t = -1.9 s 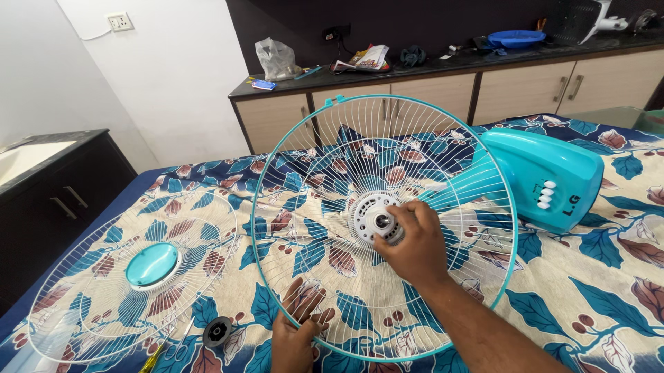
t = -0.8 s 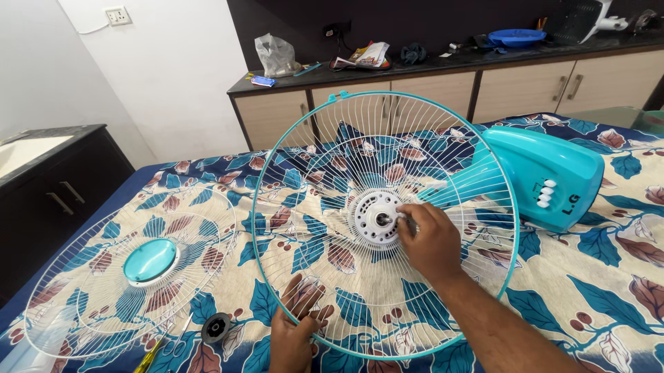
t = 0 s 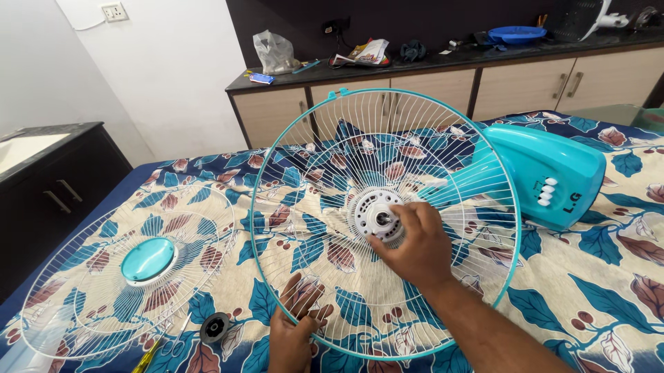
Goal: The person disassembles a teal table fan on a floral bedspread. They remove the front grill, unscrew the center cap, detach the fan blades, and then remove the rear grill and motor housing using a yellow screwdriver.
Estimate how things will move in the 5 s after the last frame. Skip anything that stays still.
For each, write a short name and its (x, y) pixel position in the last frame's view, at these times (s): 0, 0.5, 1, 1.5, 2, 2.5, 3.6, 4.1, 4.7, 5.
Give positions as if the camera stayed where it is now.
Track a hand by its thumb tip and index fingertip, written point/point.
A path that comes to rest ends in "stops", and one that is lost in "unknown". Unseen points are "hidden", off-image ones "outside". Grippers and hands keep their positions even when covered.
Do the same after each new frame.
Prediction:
right hand: (376, 240)/(395, 212) (390, 232)/(387, 200) (382, 231)/(385, 194) (390, 232)/(391, 214) (384, 238)/(395, 205) (393, 239)/(388, 206) (380, 242)/(404, 212) (392, 236)/(382, 211) (371, 237)/(388, 209) (389, 243)/(382, 205)

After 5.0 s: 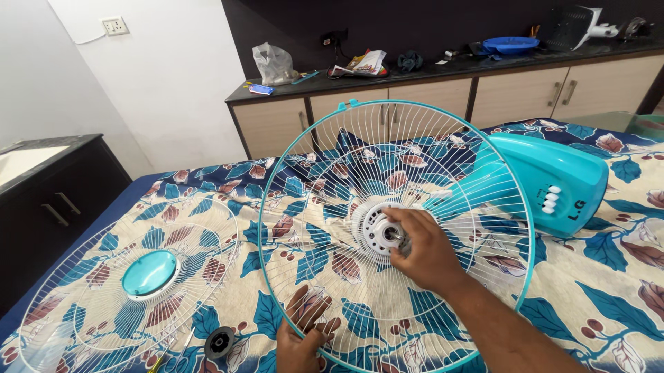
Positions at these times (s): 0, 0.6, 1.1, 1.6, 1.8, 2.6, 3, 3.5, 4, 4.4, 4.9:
teal-rimmed rear fan grill: (389, 231) (390, 230) (390, 231) (389, 229) (391, 230) (377, 231) (375, 232) (375, 230) (378, 232) (380, 230) (386, 231)
left hand: (319, 331)/(303, 289) (317, 331)/(304, 289) (320, 331)/(305, 290) (320, 330)/(306, 288) (320, 328)/(306, 288) (353, 312)/(332, 277) (397, 291)/(378, 255) (411, 306)/(408, 258) (306, 317)/(265, 302) (310, 315)/(300, 298) (320, 324)/(310, 298)
right hand: (394, 250)/(387, 212) (372, 245)/(398, 226) (374, 245)/(394, 227) (398, 246)/(386, 221) (406, 241)/(401, 225) (494, 281)/(480, 263) (494, 281)/(480, 265) (494, 280)/(478, 263) (495, 276)/(483, 263) (472, 268)/(491, 246) (387, 254)/(402, 221)

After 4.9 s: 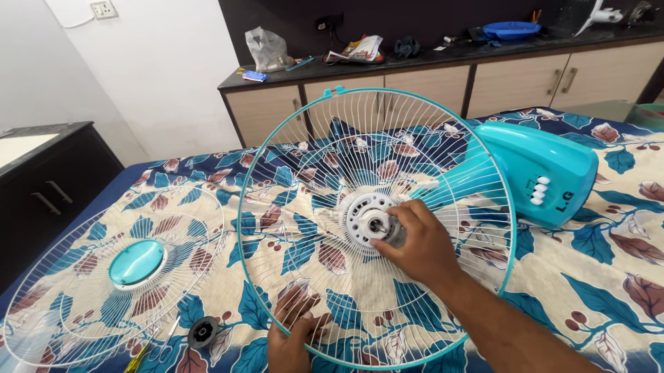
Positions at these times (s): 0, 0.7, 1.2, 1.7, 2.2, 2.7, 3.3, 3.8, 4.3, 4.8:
teal-rimmed rear fan grill: (376, 223) (376, 225) (383, 231) (388, 238) (387, 239) (384, 241) (393, 257) (326, 246) (201, 255) (109, 277)
white plastic lock nut: (377, 225) (375, 229) (379, 237) (408, 268) (639, 232) hidden hidden hidden (445, 274) (318, 339)
teal fan body with white motor: (477, 174) (477, 174) (477, 174) (477, 174) (477, 174) (479, 180) (485, 182) (476, 190) stops
left hand: (307, 316)/(298, 290) (308, 319)/(297, 291) (297, 319)/(295, 294) (293, 318)/(296, 297) (294, 320)/(297, 297) (288, 319)/(291, 298) (277, 330)/(280, 313) (243, 354)/(246, 340) (153, 364)/(177, 358) (91, 334)/(119, 341)
right hand: (375, 246)/(390, 213) (369, 247)/(372, 214) (380, 256)/(375, 224) (397, 269)/(402, 253) (613, 223)/(660, 216) (568, 202)/(564, 216) (566, 211)/(570, 224) (586, 226)/(592, 239) (424, 265)/(423, 257) (325, 344)/(313, 322)

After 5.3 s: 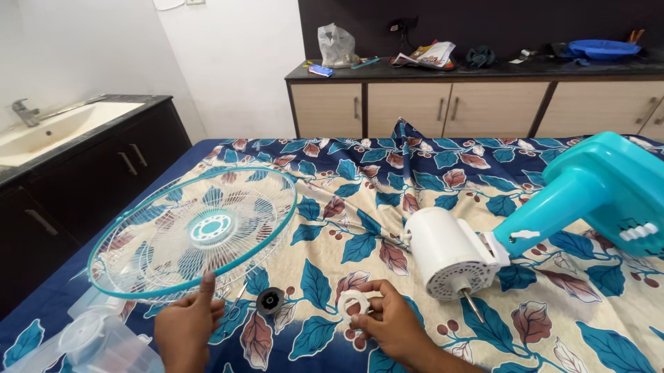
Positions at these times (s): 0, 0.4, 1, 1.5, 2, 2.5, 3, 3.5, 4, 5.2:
white plastic lock nut: (353, 305) (346, 313) (289, 286) (193, 266) stops
teal fan body with white motor: (555, 207) (555, 207) (555, 207) (555, 207) (555, 207) (555, 207) (555, 207) (560, 209) (581, 203) (653, 290)
yellow screwdriver: (223, 307) (223, 307) (223, 307) (223, 307) (214, 313) (225, 325) (350, 316) (456, 306) (438, 297) outside
left hand: (209, 273)/(215, 302) (270, 298)/(266, 308) (273, 283)/(275, 276) (226, 304)/(227, 301) (207, 340)/(211, 319) (211, 346)/(218, 334) (346, 308)/(351, 324) (459, 306)/(455, 326) (429, 298)/(436, 303) (420, 349)/(423, 348)
right hand: (355, 317)/(360, 295) (353, 321)/(349, 301) (352, 323)/(350, 309) (350, 324)/(349, 315) (353, 329)/(351, 321) (350, 336)/(356, 339) (502, 300)/(509, 300) outside outside outside

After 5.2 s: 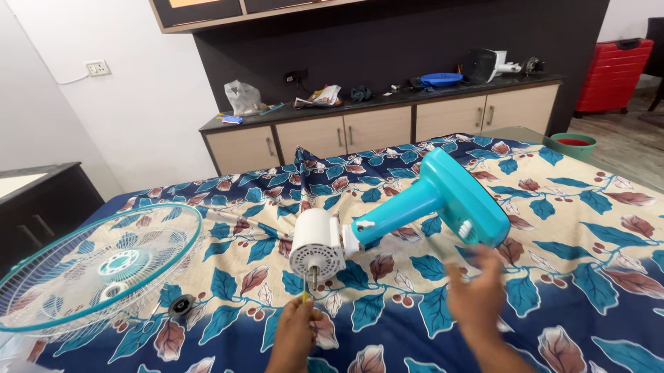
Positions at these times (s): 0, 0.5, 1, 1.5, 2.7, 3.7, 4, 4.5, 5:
yellow screwdriver: (306, 294) (356, 318) (385, 303) (386, 309) (343, 309) (345, 305) stops
left hand: (309, 300)/(314, 301) (346, 336)/(345, 335) (317, 282)/(327, 289) (332, 297)/(344, 307) (354, 348)/(336, 321) (332, 308)/(333, 315) (354, 332)/(336, 334) (356, 335)/(329, 336) (353, 332)/(329, 333)
right hand: (450, 263)/(473, 250) (352, 309)/(343, 320) (379, 293)/(366, 296) (386, 297)/(368, 295) (338, 300)/(333, 305) (347, 301)/(337, 298) (345, 300)/(340, 297) (350, 296)/(341, 295) (348, 294)/(342, 295)

